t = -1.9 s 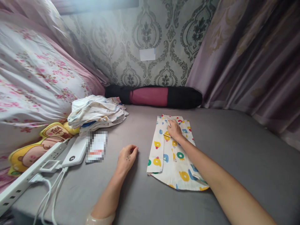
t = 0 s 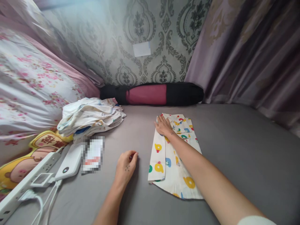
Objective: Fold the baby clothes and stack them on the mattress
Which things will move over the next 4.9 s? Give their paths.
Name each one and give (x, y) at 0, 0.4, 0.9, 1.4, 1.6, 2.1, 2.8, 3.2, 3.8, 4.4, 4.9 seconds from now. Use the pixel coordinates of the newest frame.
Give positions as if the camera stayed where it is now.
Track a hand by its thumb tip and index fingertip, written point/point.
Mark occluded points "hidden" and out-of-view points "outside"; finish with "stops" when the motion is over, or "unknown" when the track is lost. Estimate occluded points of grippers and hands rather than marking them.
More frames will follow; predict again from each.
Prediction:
left hand: (137, 153)/(137, 155) (137, 154)/(138, 156) (137, 154)/(137, 156) (137, 154)/(138, 156) (138, 154)/(138, 156) (139, 154)/(139, 156) (148, 158)/(148, 159) (155, 164)/(155, 163) (159, 172)/(164, 165) (169, 194)/(168, 176) (169, 194)/(170, 186)
right hand: (156, 122)/(158, 117) (156, 125)/(158, 119) (157, 125)/(158, 120) (162, 127)/(162, 122) (162, 127)/(162, 121) (173, 127)/(173, 121) (171, 132)/(169, 126) (173, 132)/(170, 126) (188, 156)/(186, 142) (190, 170)/(190, 174) (192, 176)/(193, 179)

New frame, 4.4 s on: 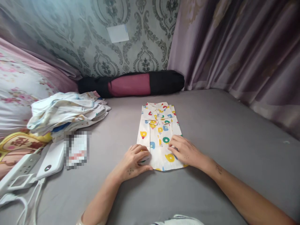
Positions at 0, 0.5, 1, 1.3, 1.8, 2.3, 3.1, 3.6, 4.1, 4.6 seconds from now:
white baby shirt with colorful letter print: (161, 136) (161, 136) (161, 135) (161, 134) (161, 133) (161, 127) stops
left hand: (152, 169)/(152, 155) (152, 168)/(154, 163) (147, 159)/(152, 159) (145, 157)/(150, 154) (139, 152)/(144, 149) (140, 142)/(139, 144) (159, 146)/(159, 132) (156, 144)/(157, 133) stops
right hand: (170, 147)/(171, 150) (172, 152)/(173, 154) (189, 173)/(170, 154) (189, 162)/(170, 148) (189, 148)/(184, 151) (187, 143)/(193, 148) (167, 147)/(161, 135) (165, 150)/(157, 139) (167, 144)/(158, 135) (168, 143)/(160, 133)

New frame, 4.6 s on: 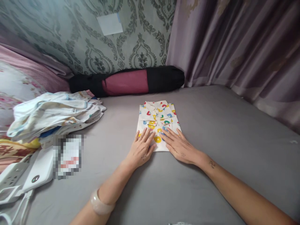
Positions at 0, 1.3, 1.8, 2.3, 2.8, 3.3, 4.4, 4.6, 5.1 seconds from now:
white baby shirt with colorful letter print: (159, 127) (159, 127) (159, 127) (158, 125) (160, 126) (164, 147) (161, 126) stops
left hand: (156, 146)/(157, 134) (148, 142)/(145, 132) (158, 154)/(157, 143) (157, 146)/(157, 146) (135, 148)/(147, 139) (137, 167)/(143, 161) (141, 119)/(141, 120) stops
right hand: (168, 146)/(159, 136) (175, 140)/(172, 128) (174, 143)/(168, 132) (176, 147)/(166, 139) (189, 142)/(173, 136) (203, 168)/(185, 161) (177, 118)/(178, 118) stops

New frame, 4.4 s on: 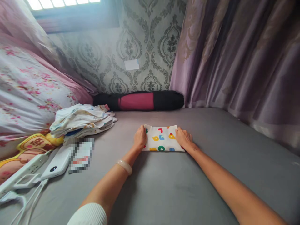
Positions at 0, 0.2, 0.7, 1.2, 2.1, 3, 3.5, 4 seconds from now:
right hand: (177, 131)/(178, 132) (176, 132)/(178, 134) (177, 131)/(179, 133) (178, 132)/(179, 133) (181, 131)/(179, 133) (181, 131)/(179, 133) (180, 131)/(179, 133) (183, 129)/(181, 130)

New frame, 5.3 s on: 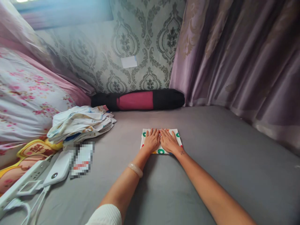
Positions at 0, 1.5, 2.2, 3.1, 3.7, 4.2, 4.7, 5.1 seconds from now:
left hand: (160, 136)/(159, 130) (152, 138)/(148, 132) (148, 140)/(146, 134) (146, 139)/(146, 135) (141, 137)/(143, 133) (137, 137)/(140, 133) stops
right hand: (162, 137)/(160, 130) (169, 136)/(170, 130) (167, 135)/(169, 129) (158, 138)/(161, 131) (152, 138)/(155, 131) (150, 137)/(153, 131) (147, 138)/(150, 131) (143, 137)/(146, 130)

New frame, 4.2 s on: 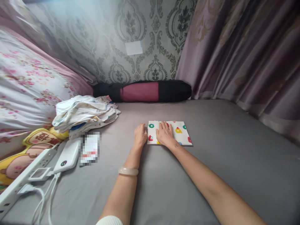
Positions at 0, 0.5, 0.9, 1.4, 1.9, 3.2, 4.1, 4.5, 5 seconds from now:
left hand: (143, 129)/(146, 125) (143, 128)/(146, 125) (142, 128)/(145, 124) (140, 128)/(143, 124) (140, 128)/(142, 124) (155, 132)/(156, 126) (159, 134)/(158, 128) stops
right hand: (157, 129)/(160, 123) (154, 130)/(156, 123) (150, 128)/(152, 122) (147, 130)/(148, 124) (148, 129)/(148, 123) (161, 127)/(163, 121) (167, 128)/(169, 122) (171, 127)/(172, 122) (173, 127)/(174, 122)

